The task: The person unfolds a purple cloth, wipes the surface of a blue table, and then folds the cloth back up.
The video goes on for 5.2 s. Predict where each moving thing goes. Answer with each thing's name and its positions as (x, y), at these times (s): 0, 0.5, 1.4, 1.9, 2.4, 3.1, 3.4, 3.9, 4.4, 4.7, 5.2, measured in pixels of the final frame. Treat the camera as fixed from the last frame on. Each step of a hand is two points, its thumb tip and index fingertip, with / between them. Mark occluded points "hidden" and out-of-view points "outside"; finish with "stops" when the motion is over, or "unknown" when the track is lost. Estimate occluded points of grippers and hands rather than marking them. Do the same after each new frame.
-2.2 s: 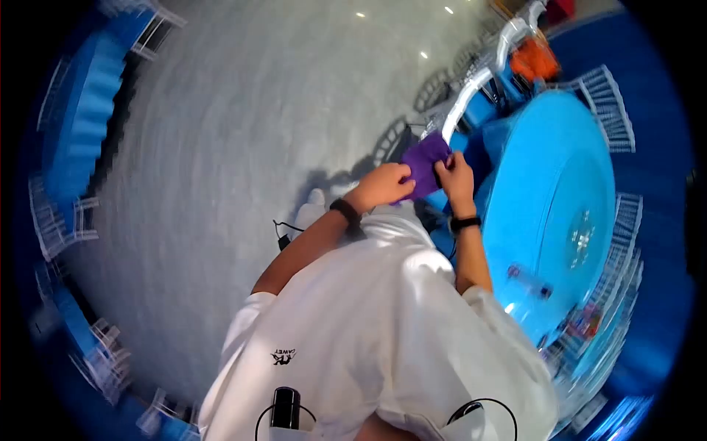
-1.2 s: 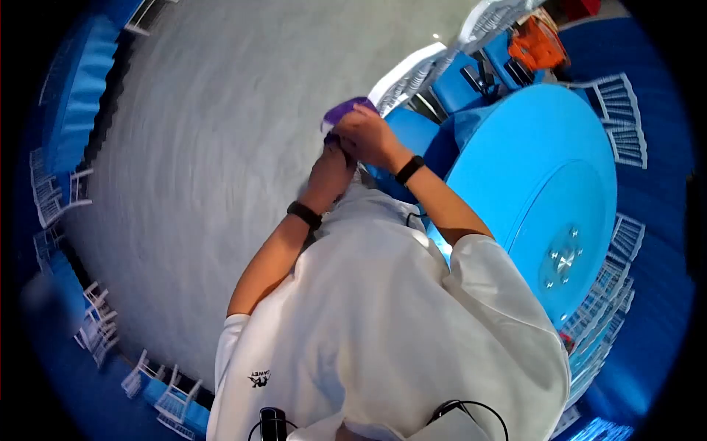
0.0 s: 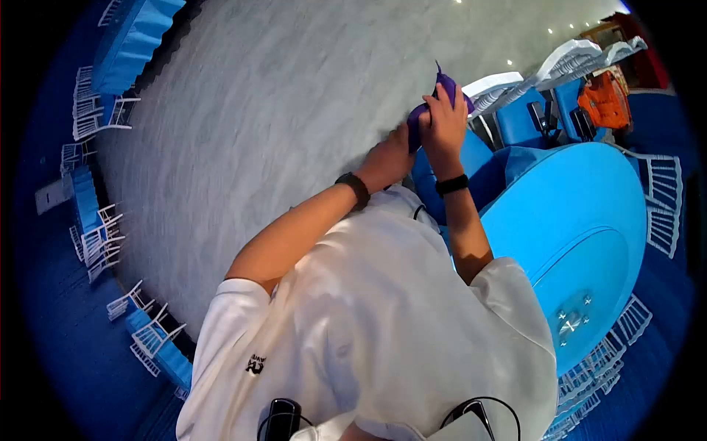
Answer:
purple cloth: (433, 105) (434, 108) (425, 117) (425, 112) (434, 106) (424, 115) (409, 134) (416, 132) (421, 127) (416, 121) (425, 115)
left hand: (415, 146)/(405, 132) (425, 136)/(415, 123) (418, 144)/(411, 124) (413, 152)/(402, 138) (430, 132)/(417, 124) (422, 141)/(410, 129) (405, 162)/(392, 150) (406, 164)/(392, 146) (413, 156)/(399, 145) (418, 153)/(405, 139) (428, 137)/(417, 121)
right hand: (425, 111)/(427, 98) (439, 94)/(441, 84) (437, 95)/(438, 88) (430, 106)/(433, 99) (441, 85)/(439, 86) (430, 94)/(432, 91) (417, 112)/(419, 106) (435, 97)/(435, 96) (437, 93)/(437, 92) (427, 105)/(429, 94) (436, 96)/(440, 90)

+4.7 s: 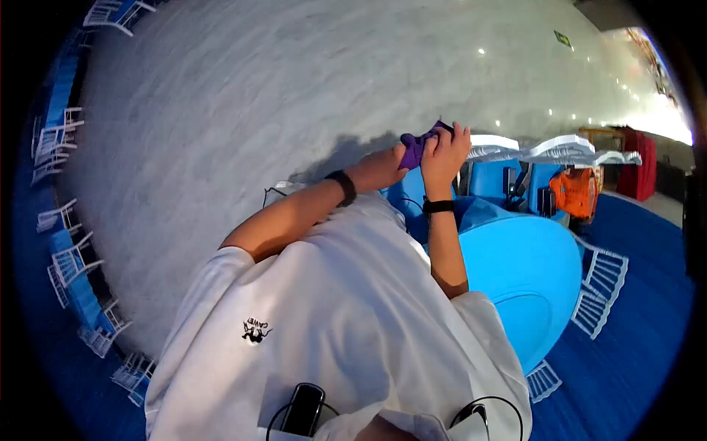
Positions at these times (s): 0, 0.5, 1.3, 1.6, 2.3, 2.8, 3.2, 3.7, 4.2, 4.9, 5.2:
purple cloth: (418, 146) (427, 144) (449, 140) (430, 147) (436, 147) (435, 138) (413, 153) (434, 139) (402, 147) (407, 146) (441, 147)
left hand: (406, 173)/(399, 156) (421, 163)/(417, 146) (419, 170)/(432, 171) (377, 154)/(381, 157) (403, 131)/(413, 137) (431, 116)/(420, 112) (403, 146)/(398, 151) (420, 127)/(423, 133) (398, 133)/(401, 143) (402, 136)/(408, 147) (443, 139)/(456, 147)
right hand: (435, 136)/(440, 128) (445, 133)/(450, 129) (433, 138)/(466, 151) (405, 148)/(431, 162) (417, 145)/(416, 158) (430, 150)/(430, 171) (398, 165)/(402, 180) (419, 146)/(424, 161) (398, 172)/(401, 181) (403, 154)/(401, 169) (439, 165)/(446, 174)

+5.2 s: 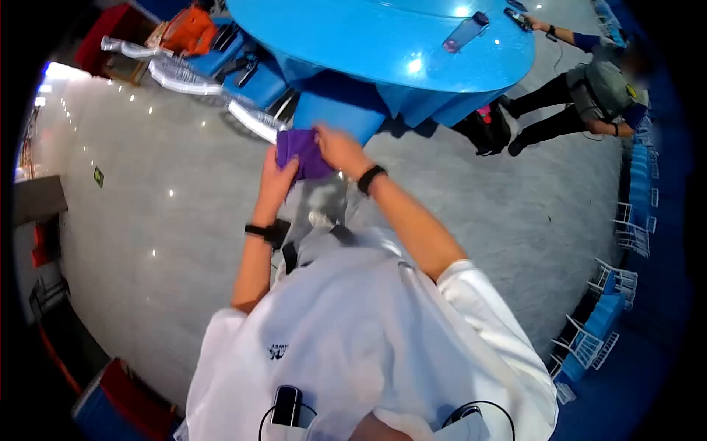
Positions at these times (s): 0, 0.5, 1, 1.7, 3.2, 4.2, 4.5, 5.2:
purple cloth: (303, 152) (286, 143) (287, 161) (349, 187) (316, 168) (299, 149) (321, 161) (315, 156)
left hand: (297, 158)/(290, 143) (283, 147)/(283, 140) (298, 174)/(302, 168) (351, 181)/(349, 177) (298, 168)/(293, 170) (312, 149)/(309, 147) (340, 157)/(330, 168) (324, 154)/(312, 161)
right hand: (316, 140)/(314, 129) (275, 124)/(269, 93) (292, 155)/(301, 143) (344, 165)/(343, 137) (338, 173)/(338, 156) (330, 169)/(316, 152) (357, 176)/(344, 164) (361, 177)/(343, 158)

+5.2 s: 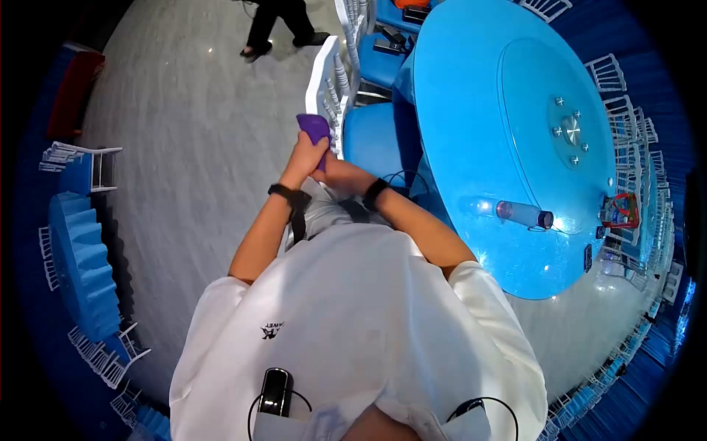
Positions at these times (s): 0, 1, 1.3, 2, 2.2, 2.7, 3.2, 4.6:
purple cloth: (315, 130) (317, 150) (317, 117) (314, 131) (322, 151) (439, 266) (494, 297) (479, 306)
left hand: (323, 139)/(314, 132) (332, 156)/(315, 146) (328, 124)/(308, 118) (321, 142)/(310, 116) (344, 162)/(354, 147) (444, 266)/(449, 253) (492, 300)/(489, 291) (480, 323)/(476, 318)
right hand: (310, 176)/(325, 155) (317, 194)/(314, 174) (306, 154)/(315, 134) (318, 177)/(320, 176) (336, 190)/(339, 186) (453, 270)/(451, 264) (501, 304)/(501, 301) (468, 317)/(470, 301)

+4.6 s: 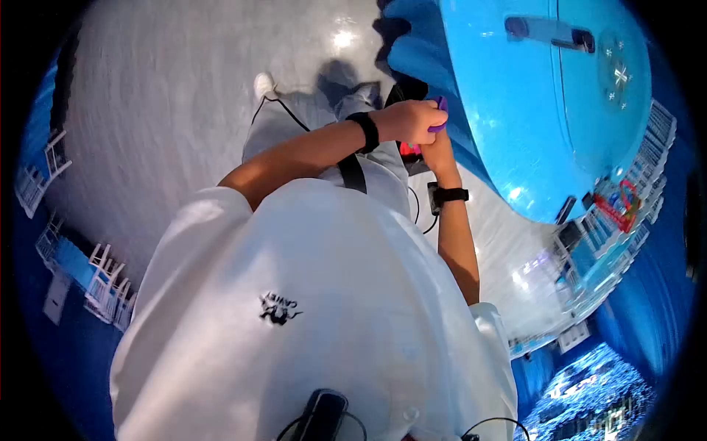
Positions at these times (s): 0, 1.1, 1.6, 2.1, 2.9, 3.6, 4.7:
purple cloth: (440, 115) (69, 184) (36, 185) hidden hidden hidden hidden
left hand: (433, 136)/(430, 124) (64, 185)/(63, 180) (33, 189)/(34, 186) unknown
right hand: (415, 129)/(426, 108) (71, 185)/(69, 181) (36, 179)/(40, 178) unknown

